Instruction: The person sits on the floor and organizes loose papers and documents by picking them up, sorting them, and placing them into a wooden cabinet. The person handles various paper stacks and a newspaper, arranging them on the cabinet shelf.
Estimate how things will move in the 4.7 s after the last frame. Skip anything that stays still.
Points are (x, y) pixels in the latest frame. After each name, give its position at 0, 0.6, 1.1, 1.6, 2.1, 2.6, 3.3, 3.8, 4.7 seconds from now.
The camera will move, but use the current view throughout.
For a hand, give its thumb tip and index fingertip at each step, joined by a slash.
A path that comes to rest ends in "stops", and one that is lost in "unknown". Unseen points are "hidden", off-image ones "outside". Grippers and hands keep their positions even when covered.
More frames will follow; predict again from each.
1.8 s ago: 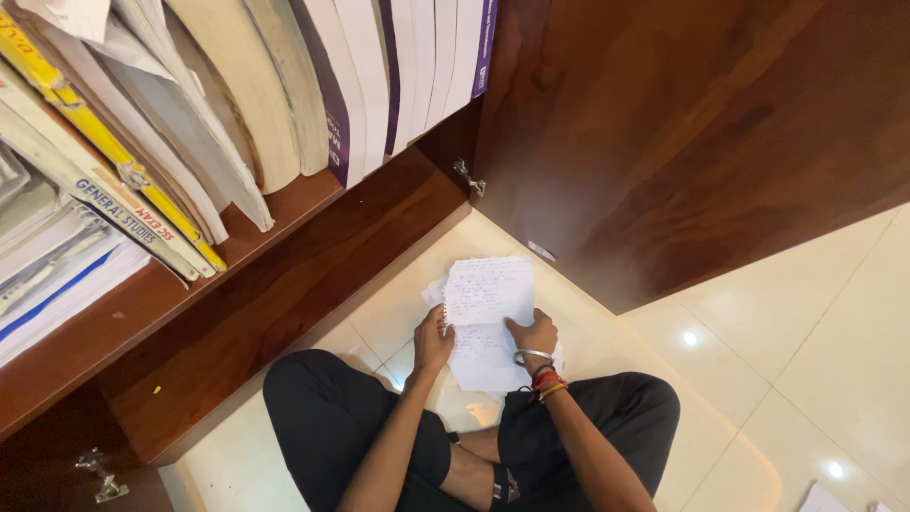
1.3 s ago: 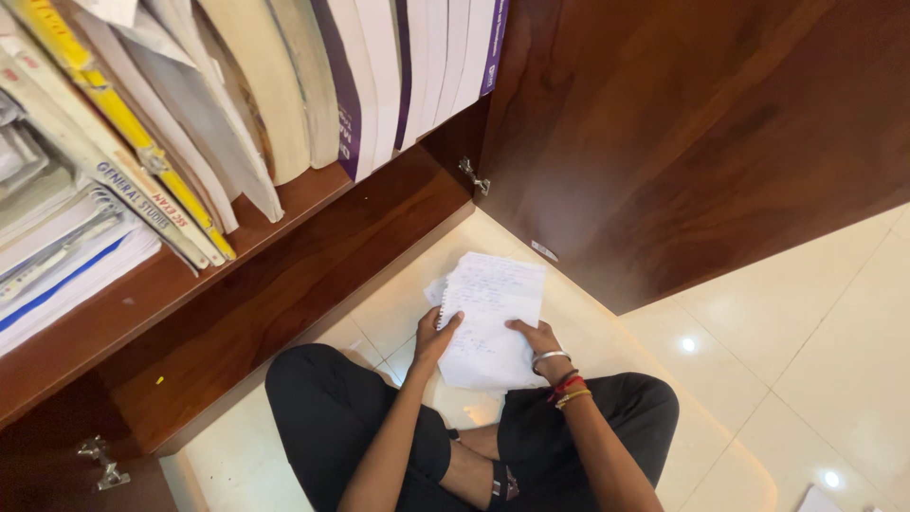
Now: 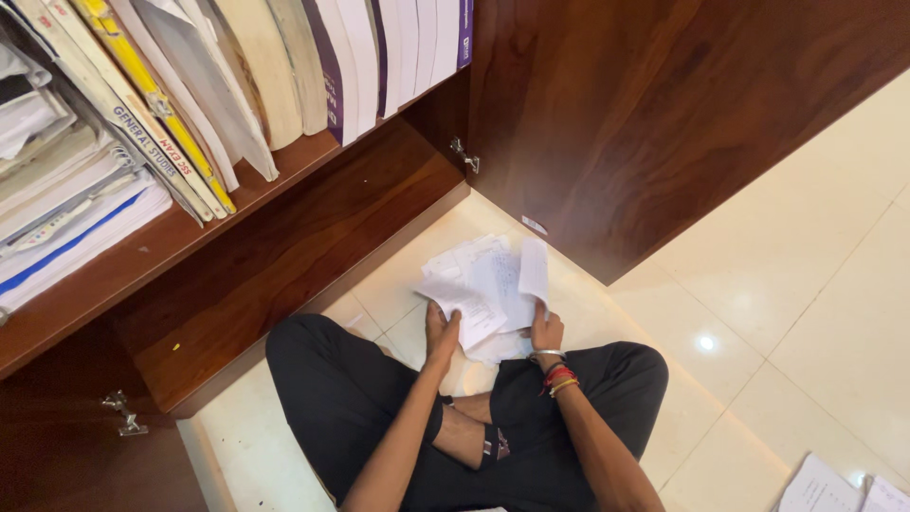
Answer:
folded handwritten notebook pages: (483, 292) (488, 303) (506, 293) (489, 297) (491, 301) (464, 265) (131, 206) outside outside
left hand: (458, 311)/(448, 297) (468, 317)/(456, 301) (478, 309)/(467, 300) (462, 331)/(455, 292) (461, 337)/(465, 309) (439, 287)/(418, 253) (129, 327)/(120, 301) outside outside
right hand: (537, 297)/(529, 314) (532, 311)/(545, 290) (548, 300)/(553, 304) (506, 337)/(503, 312) (512, 302)/(520, 303) (488, 272)/(499, 258) (218, 236)/(204, 220) outside outside

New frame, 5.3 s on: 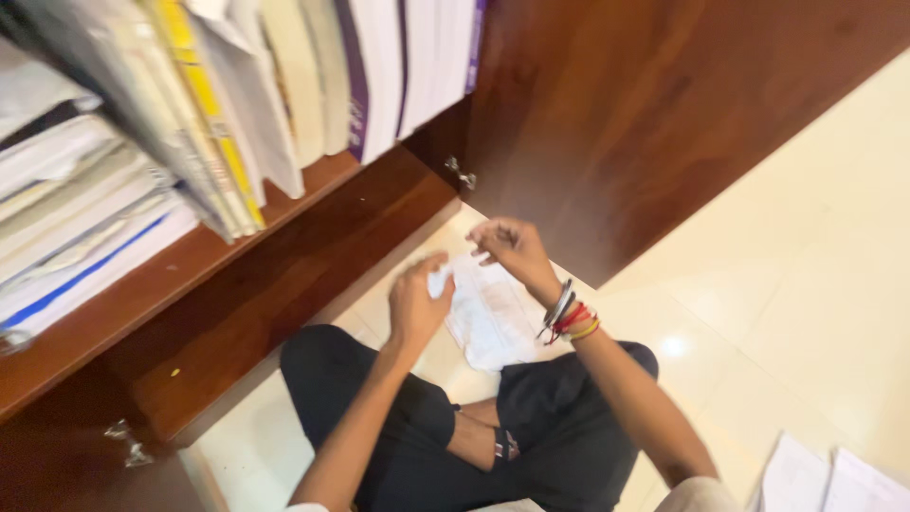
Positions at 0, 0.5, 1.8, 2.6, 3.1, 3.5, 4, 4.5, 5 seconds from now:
worn two-column printed sheets: (493, 316) (477, 300) (467, 289) (332, 242) outside outside outside outside outside
left hand: (450, 278)/(443, 257) (471, 343)/(443, 320) (452, 319)/(442, 310) (310, 325)/(280, 293) outside outside outside outside (435, 264)/(439, 236)
right hand: (482, 237)/(475, 234) (512, 301)/(528, 289) (517, 287)/(521, 282) (433, 248)/(421, 234) (142, 198)/(120, 183) outside outside (118, 130)/(73, 96) (511, 261)/(509, 254)

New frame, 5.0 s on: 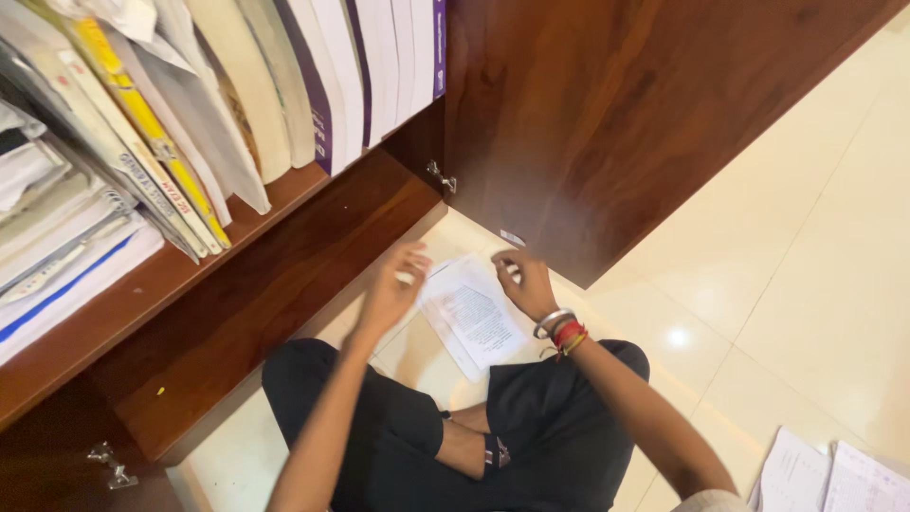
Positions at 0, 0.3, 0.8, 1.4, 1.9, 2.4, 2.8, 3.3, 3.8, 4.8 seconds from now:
printed pages with folded corner: (473, 316) (468, 310) (472, 314) (471, 290) (442, 283) (391, 271) (284, 278) outside outside outside
left hand: (423, 273)/(424, 245) (459, 338)/(435, 315) (457, 343)/(433, 321) (444, 320)/(426, 307) (412, 320)/(404, 319) (370, 311)/(304, 293) (245, 349)/(231, 326) outside outside outside
right hand: (498, 265)/(496, 258) (506, 309)/(513, 292) (499, 308)/(504, 298) (501, 291)/(499, 288) (475, 284)/(474, 279) (437, 270)/(443, 241) (344, 269)/(332, 249) (76, 255)/(50, 224) outside outside

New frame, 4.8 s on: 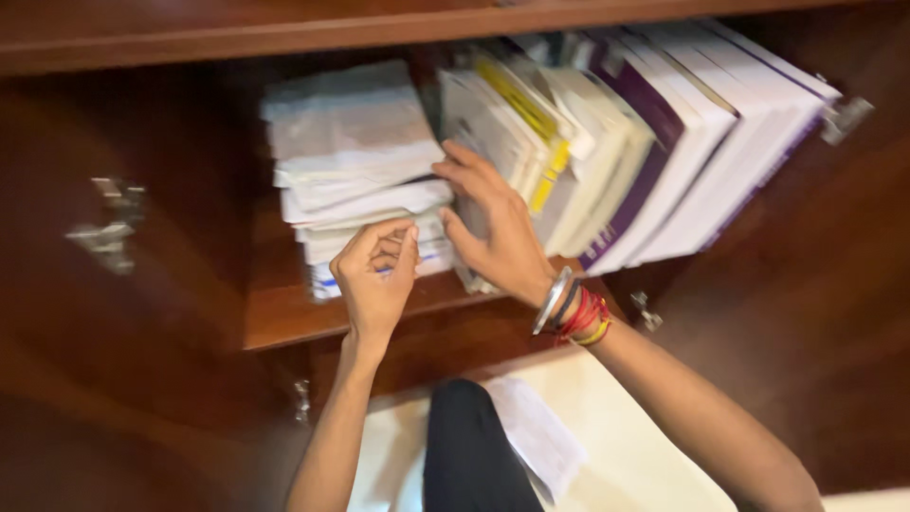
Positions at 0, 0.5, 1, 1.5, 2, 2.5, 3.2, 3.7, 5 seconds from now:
creased white printed sheet: (536, 434) (536, 434) (540, 426) (591, 409) (602, 380) (529, 315) (371, 151) (371, 133) hidden
left hand: (414, 231)/(409, 221) (552, 380)/(547, 355) (554, 413)/(551, 390) (559, 371)/(571, 375) (605, 407)/(577, 374) (546, 419)/(522, 374) (328, 188)/(307, 145) (326, 131)/(311, 109) outside
right hand: (447, 214)/(438, 167) (605, 365)/(598, 350) (558, 464)/(559, 455) (669, 399)/(672, 402) (696, 413)/(690, 401) (637, 370)/(628, 343) (435, 177)/(438, 146) (413, 135)/(420, 130) outside

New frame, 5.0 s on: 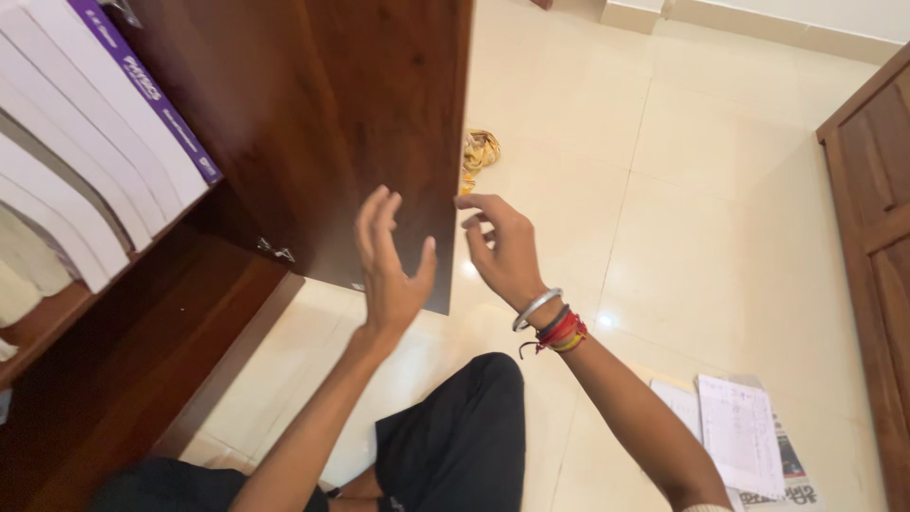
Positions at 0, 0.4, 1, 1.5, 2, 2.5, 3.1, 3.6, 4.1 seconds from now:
printed exam paper booklet: hidden hidden (393, 157) (393, 157) (414, 160) (450, 207) (500, 237) (532, 283) (370, 313)
left hand: (431, 242)/(397, 194) (513, 284)/(491, 241) (468, 239)/(445, 218) (461, 237)/(432, 222) (453, 241)/(426, 229) (456, 237)/(438, 219) (478, 265)/(487, 238) (497, 299)/(509, 276) (335, 344)/(342, 309)
right hand: (473, 219)/(462, 198) (527, 235)/(522, 218) (480, 243)/(472, 222) (395, 230)/(386, 204) (436, 186)/(439, 177) (483, 234)/(497, 220) (531, 255)/(531, 249) (567, 301)/(567, 291) (438, 303)/(429, 287)

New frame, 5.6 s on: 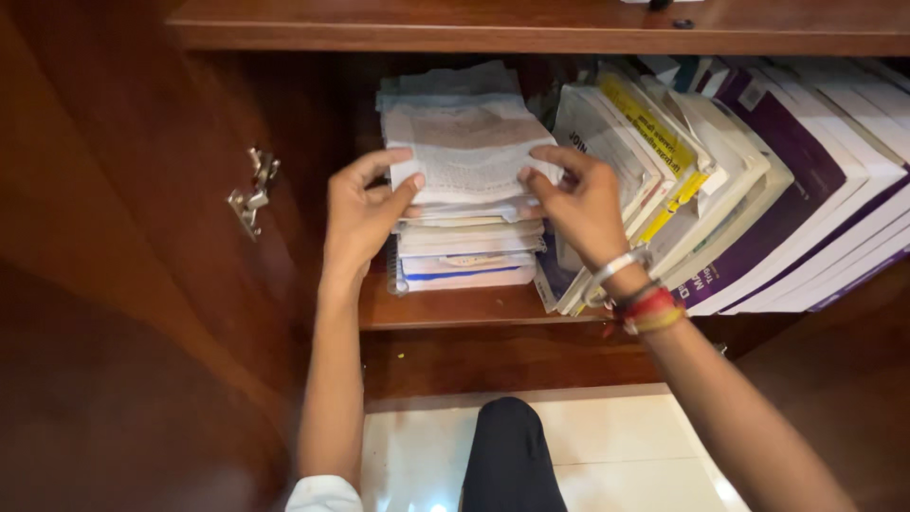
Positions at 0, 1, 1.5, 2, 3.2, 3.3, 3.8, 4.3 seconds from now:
printed exam paper booklet: (462, 149) (507, 120) hidden hidden hidden hidden hidden hidden
left hand: (418, 179)/(410, 152) (603, 226)/(583, 155) outside outside outside outside outside outside
right hand: (527, 175)/(530, 157) (720, 250)/(774, 177) outside outside outside outside outside outside

